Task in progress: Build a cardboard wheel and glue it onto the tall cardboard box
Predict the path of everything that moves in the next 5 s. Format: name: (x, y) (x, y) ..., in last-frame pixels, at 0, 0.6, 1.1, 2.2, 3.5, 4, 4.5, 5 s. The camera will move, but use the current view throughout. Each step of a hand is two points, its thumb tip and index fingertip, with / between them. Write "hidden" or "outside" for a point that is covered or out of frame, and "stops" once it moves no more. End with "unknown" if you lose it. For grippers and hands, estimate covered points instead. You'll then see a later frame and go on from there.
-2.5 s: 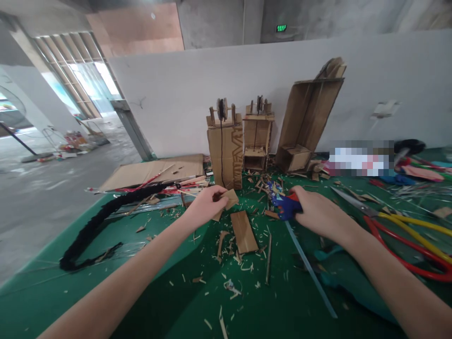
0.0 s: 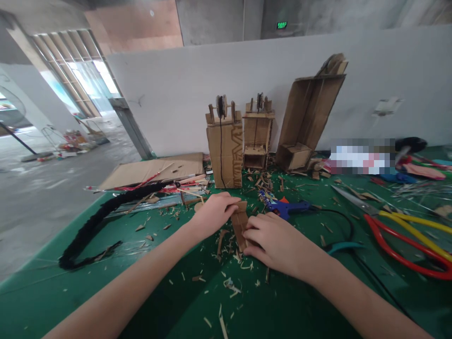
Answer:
small cardboard rectangle: (239, 207) (240, 206) (240, 206) (239, 197) stops
long cardboard strip: (241, 230) (241, 230) (240, 229) (243, 217) (243, 217) (243, 217) (243, 217) (247, 221)
small cardboard square: (215, 212) (215, 212) (215, 212) (215, 212) (215, 212) (215, 212) (217, 212) (230, 213)
small cardboard disc: (199, 206) (199, 206) (199, 206) hidden (212, 201) hidden hidden hidden
left hand: (236, 204)/(243, 202) (236, 205)/(243, 203) (237, 206)/(241, 200) (201, 207)/(218, 198) (208, 197)/(212, 201) (212, 198)/(217, 201) (217, 215)/(214, 213) (235, 211)/(236, 207)
right hand: (246, 249)/(250, 246) (244, 249)/(250, 246) (245, 248)/(250, 246) (250, 234)/(243, 228) (251, 236)/(248, 237) (252, 236)/(248, 237) (252, 237)/(248, 236) (247, 225)/(246, 213)

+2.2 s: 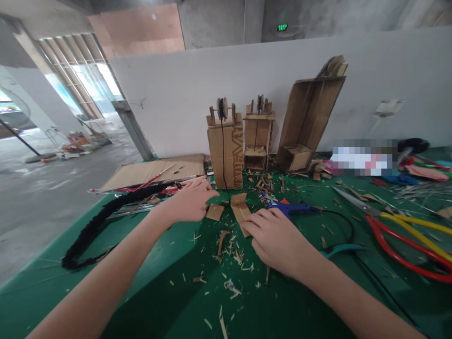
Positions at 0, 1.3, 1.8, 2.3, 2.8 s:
small cardboard square: (215, 212) (215, 212) (215, 212) (217, 213) (230, 214)
left hand: (202, 208)/(218, 199) (208, 198)/(213, 202) (213, 199)/(217, 202) (218, 216)/(214, 214) (235, 212)/(236, 208)
right hand: (250, 235)/(243, 229) (251, 237)/(248, 238) (252, 237)/(248, 238) (252, 238)/(249, 238) (247, 226)/(246, 215)

